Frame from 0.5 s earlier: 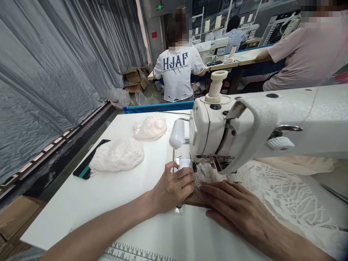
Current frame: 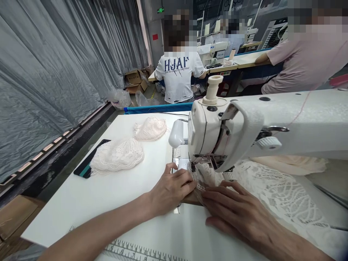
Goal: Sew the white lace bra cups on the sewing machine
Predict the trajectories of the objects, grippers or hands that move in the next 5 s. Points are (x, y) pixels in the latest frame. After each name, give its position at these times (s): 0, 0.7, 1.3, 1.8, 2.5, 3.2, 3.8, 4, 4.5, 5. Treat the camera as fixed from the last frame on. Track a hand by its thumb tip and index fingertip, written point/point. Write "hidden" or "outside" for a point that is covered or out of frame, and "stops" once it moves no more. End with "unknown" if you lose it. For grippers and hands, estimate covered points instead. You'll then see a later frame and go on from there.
white lace bra cup: (208, 179) (209, 174) (209, 179) (214, 174) (217, 242) hidden outside outside outside outside
left hand: (186, 183)/(197, 183) (185, 175)/(196, 175) (185, 176)/(194, 177) (174, 170)/(187, 162) outside unknown
right hand: (210, 212)/(202, 204) (209, 206)/(202, 185) (210, 215)/(206, 202) (207, 200)/(204, 185) (267, 221)/(246, 209) unknown

